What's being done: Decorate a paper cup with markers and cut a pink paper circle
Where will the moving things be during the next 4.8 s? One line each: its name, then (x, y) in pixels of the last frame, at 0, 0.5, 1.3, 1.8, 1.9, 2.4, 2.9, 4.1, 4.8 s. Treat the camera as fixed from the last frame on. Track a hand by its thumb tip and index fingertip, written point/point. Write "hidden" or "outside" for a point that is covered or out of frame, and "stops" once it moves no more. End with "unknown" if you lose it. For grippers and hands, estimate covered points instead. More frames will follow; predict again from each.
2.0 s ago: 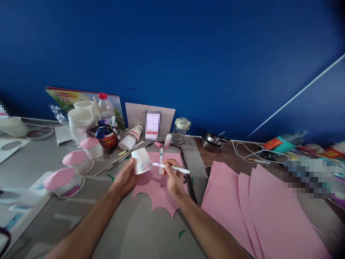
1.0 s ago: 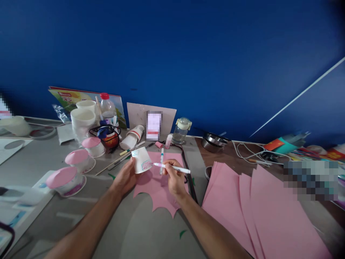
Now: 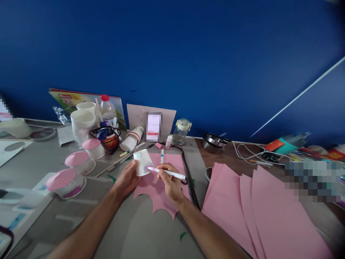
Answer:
white marker with pink tip: (166, 173) (170, 169) (168, 171) (167, 173) (167, 173) (167, 173) (171, 169) (165, 173) (172, 167)
right hand: (160, 169)/(157, 169) (164, 166)/(162, 167) (162, 168)/(159, 168) (160, 169)/(158, 170) (160, 169)/(158, 170) (160, 169)/(157, 170) (165, 165)/(162, 167) (158, 170)/(156, 170) (166, 164)/(163, 165)

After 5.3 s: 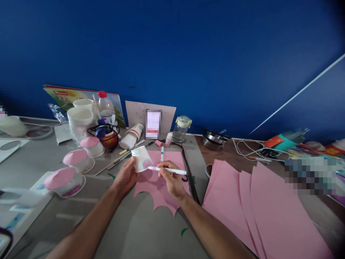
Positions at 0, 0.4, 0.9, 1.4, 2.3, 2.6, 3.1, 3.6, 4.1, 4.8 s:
white marker with pink tip: (168, 170) (166, 170) (167, 170) (171, 166) (172, 165) (176, 163) (168, 171) (165, 171) (170, 168) (167, 171)
right hand: (160, 167)/(158, 168) (159, 168)/(157, 168) (159, 168)/(156, 168) (165, 163)/(163, 165) (167, 161)/(165, 162) (171, 157)/(167, 151) (162, 166)/(159, 158) (159, 169)/(155, 162) (164, 166)/(159, 159) (160, 168)/(156, 166)

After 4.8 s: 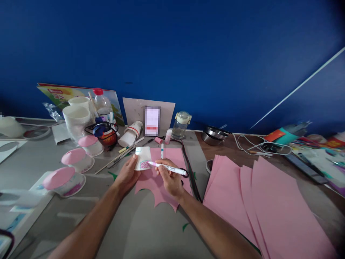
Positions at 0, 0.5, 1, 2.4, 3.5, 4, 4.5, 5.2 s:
white marker with pink tip: (167, 168) (167, 168) (167, 167) (166, 168) (165, 169) (166, 169) (172, 162) (170, 166)
right hand: (160, 166)/(155, 164) (160, 164)/(155, 163) (159, 165)/(154, 164) (159, 166)/(153, 164) (158, 167)/(152, 165) (159, 166)/(154, 165) (167, 159)/(163, 153) (164, 163)/(159, 155)

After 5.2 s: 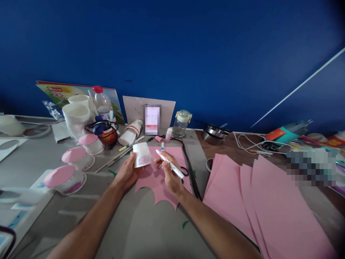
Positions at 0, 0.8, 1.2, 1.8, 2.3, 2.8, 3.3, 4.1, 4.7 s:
right hand: (164, 161)/(159, 153) (166, 159)/(159, 160) (165, 159)/(159, 161) (166, 158)/(160, 161) (166, 158)/(159, 161) (165, 160)/(158, 162) stops

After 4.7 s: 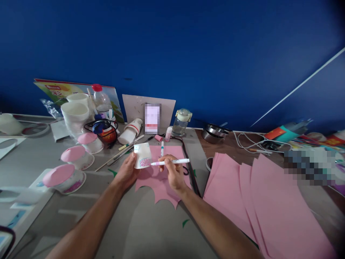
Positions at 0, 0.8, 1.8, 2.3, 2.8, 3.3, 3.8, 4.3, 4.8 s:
white marker with pink tip: (170, 162) (169, 162) (167, 164) (167, 164) (166, 166) (166, 166) (165, 167) (167, 167) (171, 162)
right hand: (167, 158)/(159, 163) (166, 158)/(159, 164) (162, 161)/(155, 166) (163, 160)/(155, 166) (160, 162)/(153, 166) (161, 163)/(153, 166) (160, 164)/(152, 167) (161, 164)/(154, 165) (166, 157)/(163, 150)

